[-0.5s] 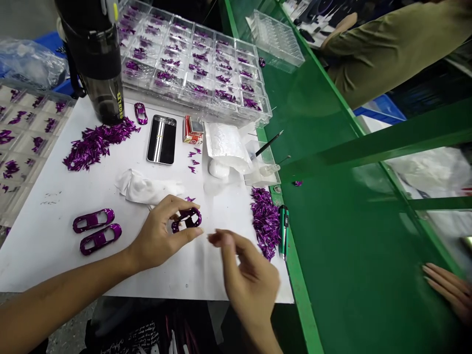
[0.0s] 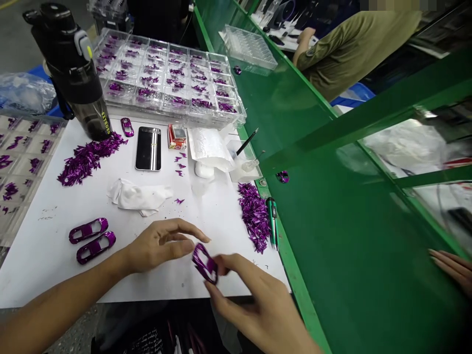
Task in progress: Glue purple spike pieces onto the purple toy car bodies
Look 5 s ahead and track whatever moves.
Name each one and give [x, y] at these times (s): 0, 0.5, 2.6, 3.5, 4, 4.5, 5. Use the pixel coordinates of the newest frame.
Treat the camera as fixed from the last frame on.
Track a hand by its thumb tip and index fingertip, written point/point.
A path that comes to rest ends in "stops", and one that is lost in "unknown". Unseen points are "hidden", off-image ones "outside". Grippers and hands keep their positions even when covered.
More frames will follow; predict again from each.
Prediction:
purple toy car body: [205, 264] outside hidden hidden hidden hidden hidden
crumpled white cloth: [140, 197] [153, 198] [161, 268] [163, 275] [156, 276] [117, 197] [110, 189]
white glue bottle with long nozzle: [201, 188] [201, 188] [229, 299] [229, 308] [230, 258] [231, 224] [232, 201]
left hand: [196, 244]/[204, 234] [144, 199]/[148, 203] [144, 253]/[146, 257] [155, 281]/[168, 283] [145, 277]/[154, 278] [111, 202]/[114, 192] [135, 201]/[131, 209]
right hand: [213, 275]/[215, 265] [307, 231]/[301, 237] [217, 277]/[214, 277] [215, 288]/[212, 284] unknown

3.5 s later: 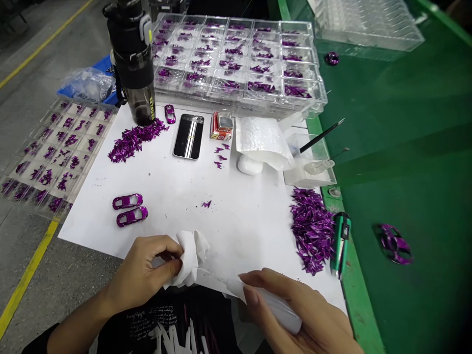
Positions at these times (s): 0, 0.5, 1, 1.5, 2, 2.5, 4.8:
purple toy car body: [393, 243] [393, 243] [393, 243] [393, 243] outside hidden [194, 177]
crumpled white cloth: [189, 258] [182, 257] [155, 177] [149, 170] [151, 174] stops
white glue bottle with long nozzle: [265, 304] [275, 258] [282, 225] [287, 200] [284, 195] [284, 195] [272, 229]
left hand: [182, 258]/[195, 263] [174, 252]/[182, 255] [153, 177]/[156, 170] [173, 182]/[168, 189] [242, 233]/[227, 245] [228, 207]/[220, 193] [224, 207]/[215, 189]

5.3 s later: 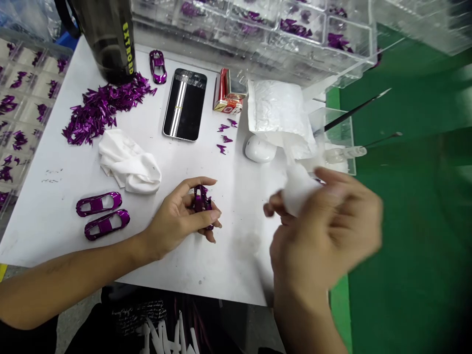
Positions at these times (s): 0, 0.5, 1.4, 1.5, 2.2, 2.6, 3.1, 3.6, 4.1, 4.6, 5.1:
purple toy car body: [202, 205] [216, 225] [217, 230] [219, 229] [221, 224] [219, 225] [216, 232] [243, 301] [167, 315] [168, 301] [168, 296]
white glue bottle with long nozzle: [301, 189] [240, 177] stops
small purple spike piece: hidden hidden [310, 201] [318, 206] [227, 208] [220, 208] hidden hidden hidden hidden hidden
left hand: [224, 214]/[214, 184] [234, 222]/[219, 194] [239, 227]/[221, 194] [239, 226]/[221, 193] [220, 198]/[221, 195] [223, 198]/[217, 196] [214, 197]/[213, 195] [228, 300]/[241, 252] [187, 341]/[183, 327] [189, 324]/[188, 315] [189, 320]/[183, 296]
right hand: [305, 190]/[295, 175] [313, 207]/[310, 205] [308, 207]/[304, 197] [309, 215]/[300, 203] [231, 222]/[226, 210] [226, 221]/[220, 206] [200, 213]/[205, 198] [209, 266]/[226, 237] [178, 317]/[172, 293] [172, 303]/[169, 284] [164, 295]/[172, 284]

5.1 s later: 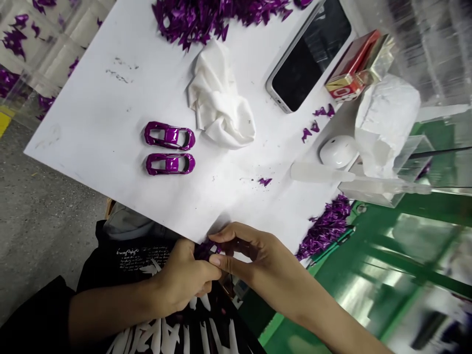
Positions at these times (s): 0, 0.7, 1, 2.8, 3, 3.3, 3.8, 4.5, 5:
purple toy car body: [207, 252] [192, 282] [252, 301] [323, 191] [323, 190] [320, 189] [316, 185] [298, 202] [308, 200]
white glue bottle with long nozzle: [313, 173] [313, 173] [313, 173] [388, 285] [422, 293] [407, 290] [407, 211] [366, 189] [343, 177]
left hand: [225, 275]/[217, 254] [211, 309]/[210, 257] [266, 331]/[271, 266] [375, 228]/[338, 173] [373, 226]/[336, 174] [375, 227]/[336, 173] [346, 204]/[333, 169] [316, 223]/[322, 201] [334, 218]/[348, 206]
right hand: [207, 250]/[209, 243] [199, 290]/[194, 262] unknown

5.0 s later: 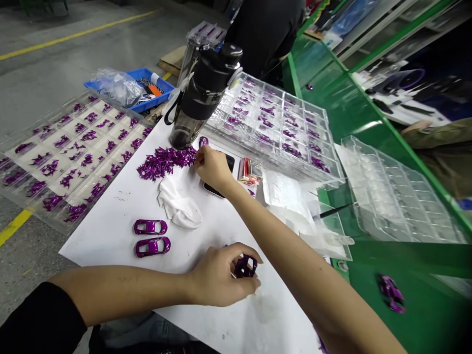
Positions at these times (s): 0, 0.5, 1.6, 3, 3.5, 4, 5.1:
thin metal needle tool: hidden hidden hidden hidden hidden [270, 271] [365, 257]
small purple spike piece: [195, 162] [255, 205] [265, 267] hidden hidden hidden hidden
left hand: [262, 280]/[265, 268] [273, 274]/[252, 247] [269, 283]/[259, 253] [251, 284]/[258, 271] [232, 271]/[244, 271] [231, 273]/[244, 268] [243, 275]/[246, 265]
right hand: [200, 163]/[193, 158] [255, 210]/[247, 206] [267, 276]/[263, 263] [372, 244]/[377, 235] unknown

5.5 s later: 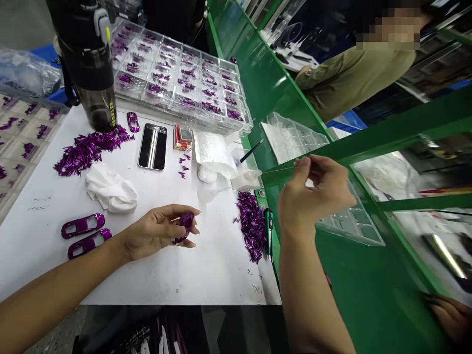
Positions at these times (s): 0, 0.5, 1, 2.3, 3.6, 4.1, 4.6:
purple toy car body: [184, 225] [191, 237] [200, 233] hidden hidden hidden hidden
purple toy car body: [313, 266] [313, 266] [313, 266] [193, 251] [175, 209] [173, 209] [175, 216]
white glue bottle with long nozzle: [206, 195] [206, 195] [206, 195] [206, 195] [244, 257] [245, 249] [218, 189]
left hand: [190, 231]/[199, 213] [189, 236]/[195, 215] [199, 237]/[192, 216] [204, 240]/[191, 215] [193, 217]/[181, 192] [192, 218]/[181, 191] [186, 218]/[181, 194]
right hand: [310, 156]/[308, 155] [312, 155]/[307, 157] [245, 209]/[233, 215] [174, 253]/[185, 232] [219, 232]/[226, 253] [219, 224]/[214, 244] [216, 189]/[220, 180]

